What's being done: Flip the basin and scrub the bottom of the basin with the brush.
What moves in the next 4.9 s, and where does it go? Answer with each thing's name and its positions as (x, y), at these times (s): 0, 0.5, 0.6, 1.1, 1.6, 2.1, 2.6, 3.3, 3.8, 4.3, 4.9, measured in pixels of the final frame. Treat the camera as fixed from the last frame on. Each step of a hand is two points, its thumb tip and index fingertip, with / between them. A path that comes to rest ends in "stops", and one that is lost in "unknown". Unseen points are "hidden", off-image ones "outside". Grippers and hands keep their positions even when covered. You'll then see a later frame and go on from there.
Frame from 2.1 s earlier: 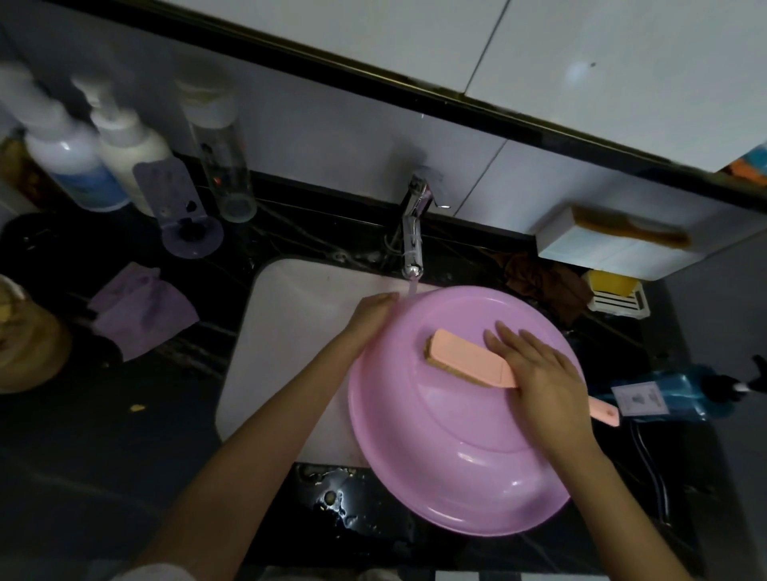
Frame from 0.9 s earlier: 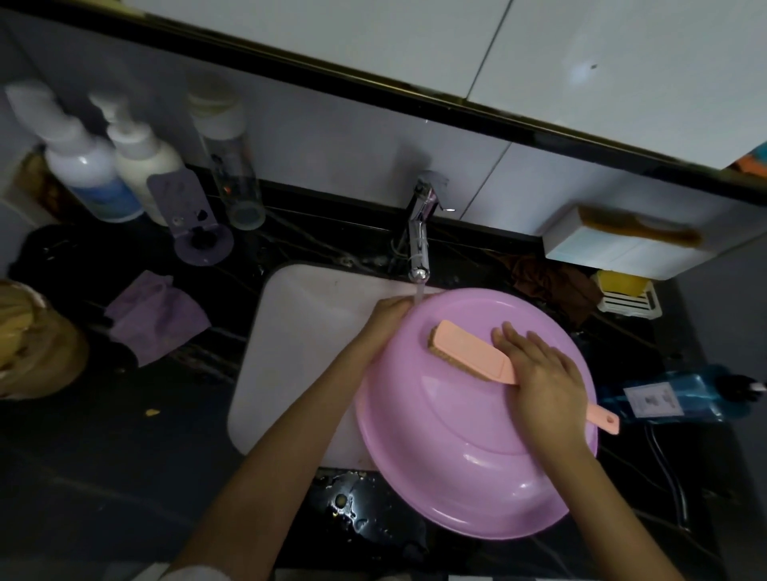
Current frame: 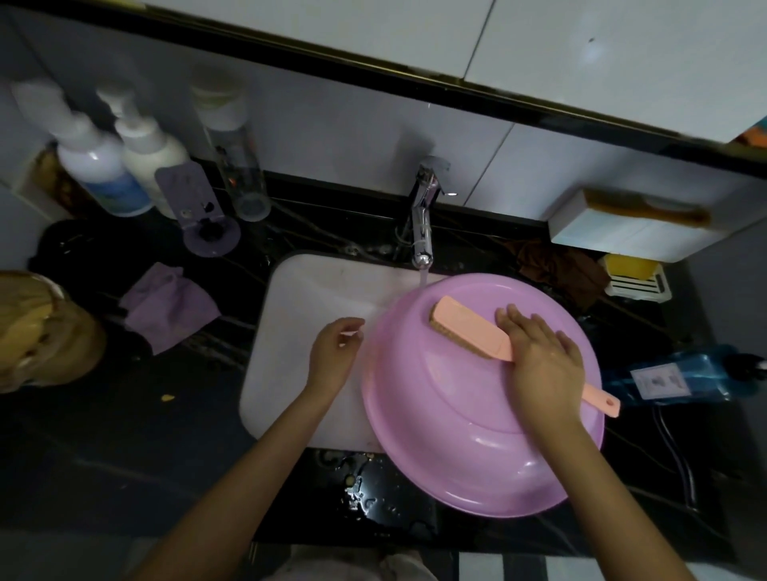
peach scrub brush: (507, 347) (519, 353) (517, 350) (513, 351) (498, 335) (498, 336) (501, 337) (504, 335) (513, 352) (495, 335) (505, 342)
left hand: (356, 334)/(363, 325) (390, 302)/(408, 313) (392, 288)/(421, 300) (434, 296)/(449, 282) (429, 295)/(446, 291) (429, 287)/(445, 293) (426, 289)/(445, 289) (382, 336)/(394, 338) (427, 290)/(440, 293) (426, 300)/(443, 304) (435, 290)/(457, 278)
right hand: (521, 354)/(507, 317) (531, 354)/(517, 321) (529, 354)/(509, 310) (530, 357)/(515, 316) (508, 336)/(498, 313) (510, 345)/(500, 315) (510, 339)/(502, 318) (521, 333)/(515, 321) (524, 354)/(504, 313) (503, 335)/(491, 312) (515, 343)/(501, 309)

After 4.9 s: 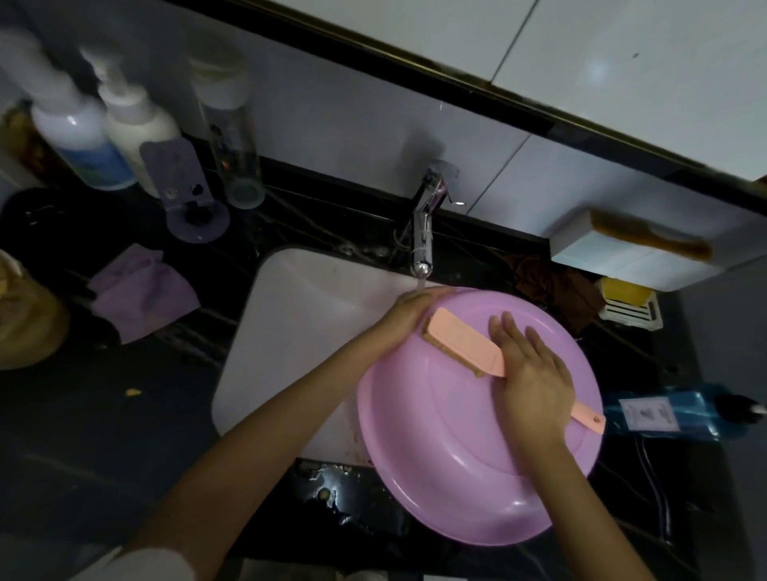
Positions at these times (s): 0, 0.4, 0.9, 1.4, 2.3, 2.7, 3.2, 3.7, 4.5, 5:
peach scrub brush: (499, 362) (495, 357) (509, 356) (487, 394) (477, 384) (482, 391) (516, 415) (496, 390) (494, 385) (502, 384)
left hand: (431, 301)/(454, 290) (361, 341)/(371, 327) (385, 340)/(391, 343) (402, 306)/(410, 320) (431, 284)/(439, 285) (357, 345)/(359, 339) (395, 310)/(393, 329) (435, 305)/(442, 291) (423, 308)/(434, 324) (369, 374)/(377, 351)
right hand: (509, 365)/(497, 327) (508, 367)/(497, 324) (509, 360)/(501, 323) (493, 409)/(457, 362) (477, 382)/(452, 347) (484, 396)/(461, 350) (523, 411)/(499, 367) (502, 393)/(478, 350) (497, 394)/(478, 348) (510, 396)/(486, 348)

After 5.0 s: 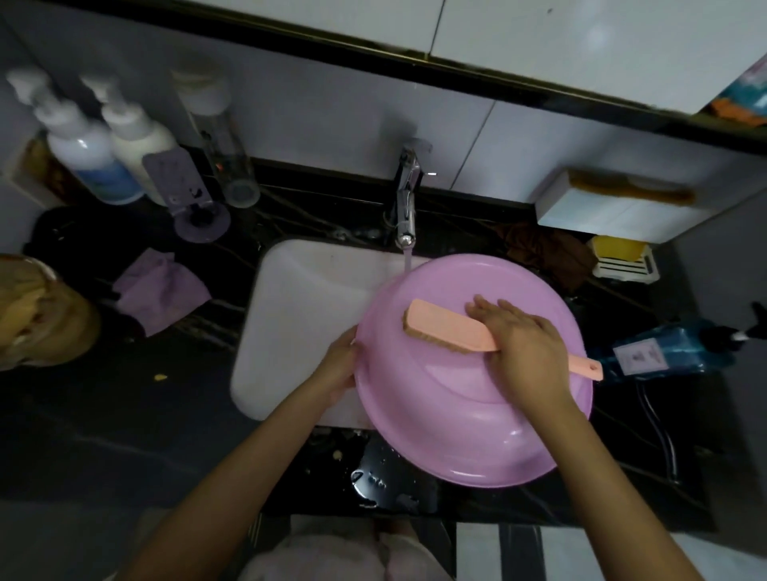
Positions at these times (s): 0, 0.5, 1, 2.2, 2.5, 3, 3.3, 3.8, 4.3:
pink plastic basin: (472, 369) (412, 357) (377, 346) (363, 358) (368, 357) (347, 341) (343, 344) (340, 326) (319, 342)
peach scrub brush: (490, 339) (482, 355) (453, 314) (392, 279) (410, 300) (492, 363) (473, 371) (447, 369) (437, 309)
left hand: (371, 347)/(377, 326) (330, 337)/(338, 342) (286, 304)/(294, 294) (267, 326)/(267, 328) (266, 326)/(266, 327) (247, 336)/(240, 328) (255, 353)/(255, 340) (309, 382)/(294, 361) (195, 399)/(218, 373)
right hand: (498, 348)/(473, 308) (489, 352)/(459, 330) (455, 321)/(440, 303) (389, 270)/(379, 263) (409, 292)/(395, 279) (466, 347)/(470, 360) (452, 365)/(447, 369) (426, 370)/(435, 369) (418, 308)/(419, 313)

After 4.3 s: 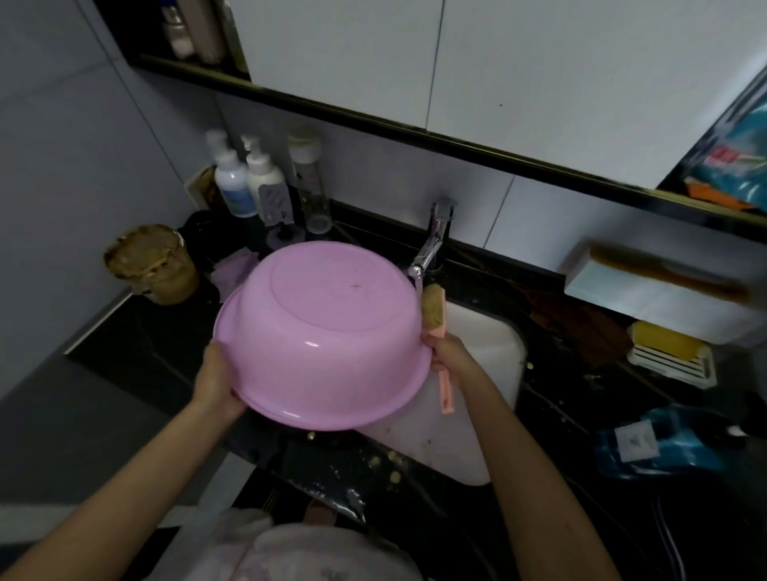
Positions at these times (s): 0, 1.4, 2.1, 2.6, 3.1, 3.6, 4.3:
pink plastic basin: (325, 332) (374, 343) (348, 330) (298, 309) (353, 306) (349, 329) (303, 309)
peach scrub brush: (440, 343) (464, 386) (447, 353) (442, 349) (435, 347) (420, 319) (448, 252)
left hand: (222, 334)/(244, 325) (324, 330)/(329, 320) (277, 298)/(287, 295) (231, 327)/(250, 327) (321, 312)/(341, 306) (298, 310)/(313, 314) (270, 263)/(266, 261)
right hand: (423, 337)/(422, 341) (443, 375)/(444, 388) (432, 352)/(423, 358) (427, 344)/(419, 351) (420, 348)/(415, 347) (420, 312)/(414, 305) (431, 234)/(441, 200)

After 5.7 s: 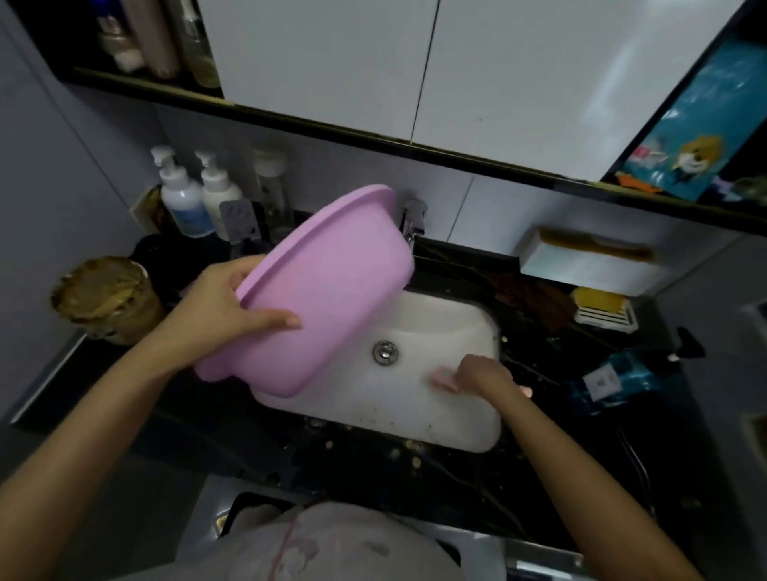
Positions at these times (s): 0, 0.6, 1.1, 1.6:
pink plastic basin: (314, 294) (346, 328) (419, 353) (457, 389)
peach scrub brush: (470, 385) (530, 386) (525, 442) (539, 351)
left hand: (310, 318)/(300, 272) (337, 410)/(345, 375) (380, 444)/(398, 412) (446, 427)/(456, 398)
right hand: (453, 372)/(462, 364) (530, 377)/(529, 374) (516, 379)/(516, 370) (535, 391)/(524, 396)

